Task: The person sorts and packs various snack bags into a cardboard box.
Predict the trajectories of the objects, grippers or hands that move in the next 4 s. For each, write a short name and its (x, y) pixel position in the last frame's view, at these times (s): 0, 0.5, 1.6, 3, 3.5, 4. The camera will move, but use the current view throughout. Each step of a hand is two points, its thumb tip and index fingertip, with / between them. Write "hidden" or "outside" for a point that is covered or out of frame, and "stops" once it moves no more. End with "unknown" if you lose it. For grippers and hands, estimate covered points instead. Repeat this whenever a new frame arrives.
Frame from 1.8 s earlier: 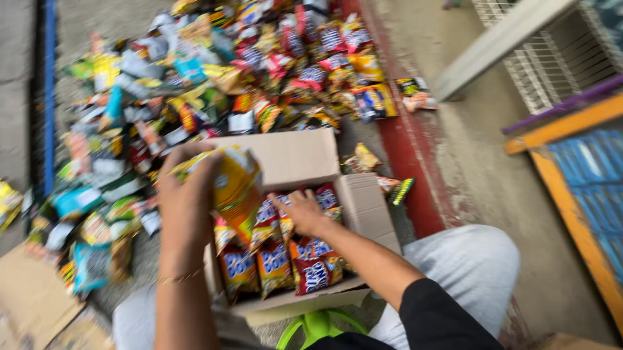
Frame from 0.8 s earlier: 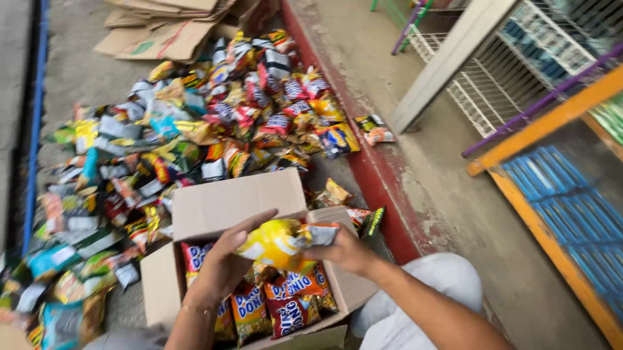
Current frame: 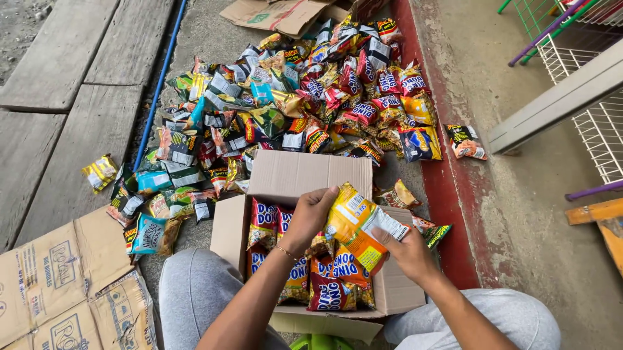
orange Ding Dong snack bag: (364, 227) (338, 221) (355, 235) (337, 216) (329, 208) (352, 247)
left hand: (336, 189)/(345, 202) (311, 180)/(331, 186) (346, 250)/(360, 225) (306, 183)/(321, 188) (305, 179)/(317, 191) (356, 223)/(358, 238)
right hand: (375, 232)/(367, 226) (362, 231)/(357, 231) (346, 281)/(363, 204) (343, 266)/(339, 260) (361, 268)/(391, 205) (349, 277)/(362, 212)

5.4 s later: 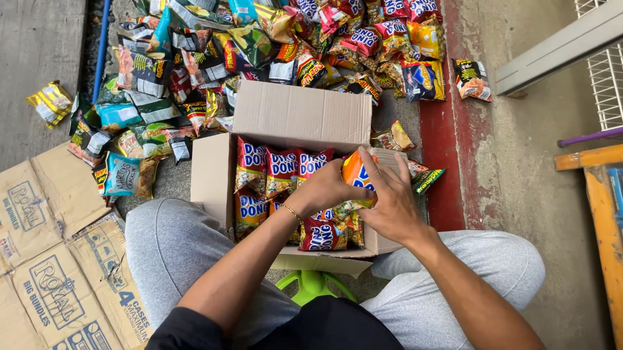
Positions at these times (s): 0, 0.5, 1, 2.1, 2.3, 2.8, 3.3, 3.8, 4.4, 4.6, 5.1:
orange Ding Dong snack bag: (358, 179) (295, 210) (253, 214) hidden hidden hidden (286, 219) stops
orange Ding Dong snack bag: (333, 203) (333, 203) (333, 203) (333, 203) (338, 203) (331, 208) (332, 170) (345, 194) (339, 174) stops
left hand: (370, 199)/(354, 178) (267, 92)/(249, 75) (222, 92)/(203, 75) (360, 163)/(341, 142) (355, 163)/(337, 145) (346, 171)/(338, 166) (342, 154)/(338, 147) (356, 171)/(362, 165) (355, 170)/(350, 161) (353, 176)/(339, 166) (356, 186)/(339, 168)
right hand: (358, 209)/(363, 148) (307, 227)/(292, 183) (256, 233)/(245, 201) (362, 206)/(366, 170) (343, 221)/(332, 195) (349, 215)/(337, 196) (369, 180)/(355, 154) (338, 229)/(353, 142) (340, 211)/(355, 138) (334, 211)/(351, 137) (335, 209)/(351, 137)

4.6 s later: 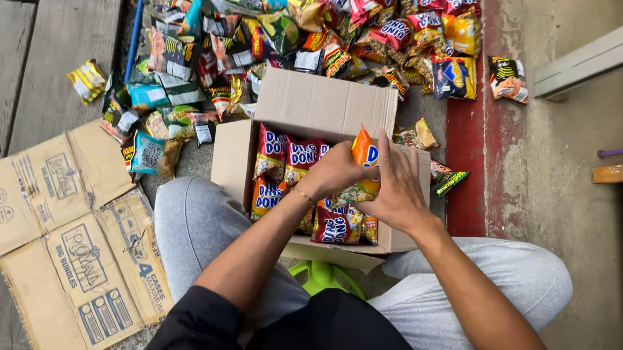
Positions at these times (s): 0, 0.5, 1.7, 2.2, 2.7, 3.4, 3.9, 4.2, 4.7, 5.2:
orange Ding Dong snack bag: (362, 167) (364, 172) (363, 172) (366, 174) (332, 209) (330, 215) (334, 219) stops
red Ding Dong snack bag: (338, 226) (338, 226) (338, 226) (338, 226) (338, 226) (336, 227) (335, 227) (358, 211) (385, 164) (382, 184)
left hand: (377, 173)/(362, 162) (379, 183)/(362, 164) (376, 184)/(368, 174) (376, 191)/(375, 181) (329, 184)/(318, 130) (330, 183)/(321, 137) (332, 179)/(321, 143) (340, 182)/(325, 149) (388, 166)/(379, 169) (394, 196)/(381, 183)
right hand: (354, 207)/(379, 133) (355, 205)/(378, 133) (358, 207)/(371, 140) (359, 207)/(361, 156) (333, 224)/(323, 205) (289, 235)/(281, 204) (341, 246)/(334, 206) (361, 227)/(364, 195) (385, 194)/(441, 144) (367, 218)/(394, 153)

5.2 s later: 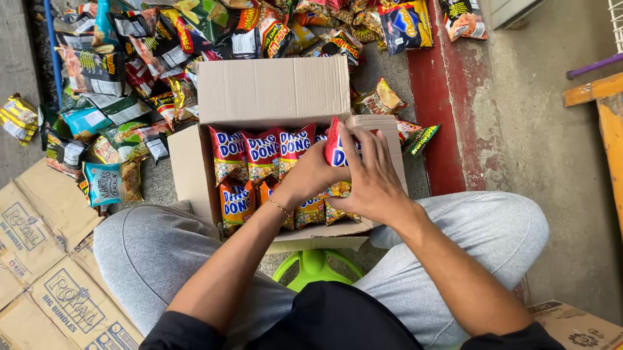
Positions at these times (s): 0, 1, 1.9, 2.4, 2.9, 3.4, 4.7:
left hand: (355, 171)/(342, 158) (352, 171)/(327, 153) (298, 122)/(237, 77) (284, 116)/(209, 69) (284, 116)/(209, 71) (281, 118)/(205, 69) (279, 118)/(210, 70)
right hand: (332, 200)/(342, 126) (335, 188)/(338, 123) (355, 185)/(326, 146) (341, 171)/(323, 135) (335, 190)/(316, 136) (326, 175)/(309, 142) (339, 168)/(318, 135)

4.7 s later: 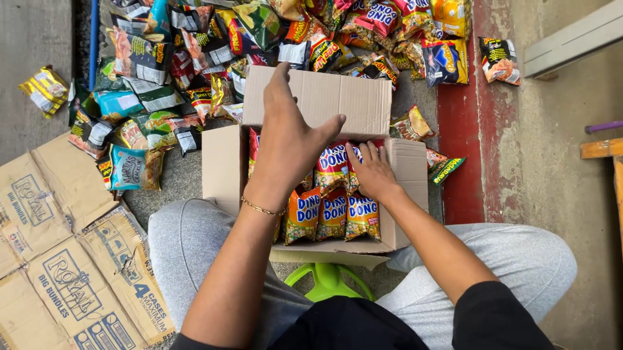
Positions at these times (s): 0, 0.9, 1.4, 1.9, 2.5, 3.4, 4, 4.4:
red Ding Dong snack bag: (364, 165) (367, 147) stops
red Ding Dong snack bag: (378, 20) (378, 20) (378, 20) (406, 19) (397, 140) (360, 146) (379, 141) (361, 180)
red Ding Dong snack bag: hidden hidden hidden outside (388, 82) (368, 110) (356, 105) (360, 124)
left hand: (340, 118)/(282, 62) (337, 155)/(306, 92) unknown
right hand: (362, 178)/(347, 142) (327, 175)/(316, 152) (367, 43)/(375, 7) (432, 21)/(433, 12) (434, 123)/(436, 96) (404, 169)/(395, 150) (381, 153)/(403, 109) (390, 157)/(379, 138)

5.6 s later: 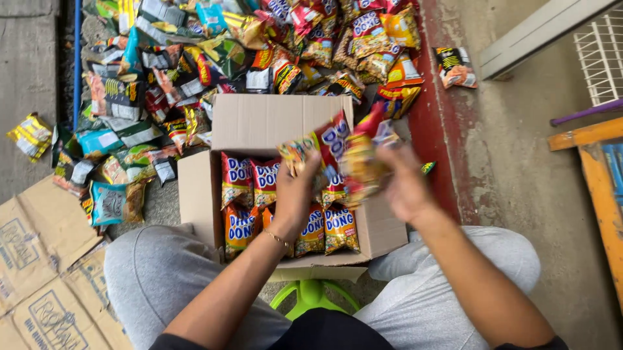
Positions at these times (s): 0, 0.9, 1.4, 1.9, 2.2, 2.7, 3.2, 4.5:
red Ding Dong snack bag: (365, 156) (311, 168) (233, 197) (229, 196) (218, 173) (258, 133) (241, 149) (241, 149)
red Ding Dong snack bag: (316, 148) (291, 149) (249, 152) (251, 170) (241, 154) (269, 163) (240, 186) (240, 186)
orange Ding Dong snack bag: (403, 72) (403, 72) (403, 72) (397, 67) (404, 47) (392, 126) (329, 169) (319, 147)
orange Ding Dong snack bag: (401, 27) (401, 27) (401, 27) (401, 27) (401, 27) (401, 27) (401, 27) (357, 174)
left hand: (317, 157)/(314, 153) (272, 154)/(306, 153) (216, 203)/(242, 190) (209, 196)/(234, 189) (197, 153)/(220, 149) (231, 117)/(209, 108) (324, 205)/(309, 183) (336, 165)/(350, 161)
right hand: (386, 152)/(384, 141) (354, 196)/(355, 158) (403, 95)/(417, 79) (393, 84)/(413, 65) (419, 58)/(429, 50) (413, 135)/(394, 122) (379, 118)/(376, 117) (335, 235)/(342, 167)

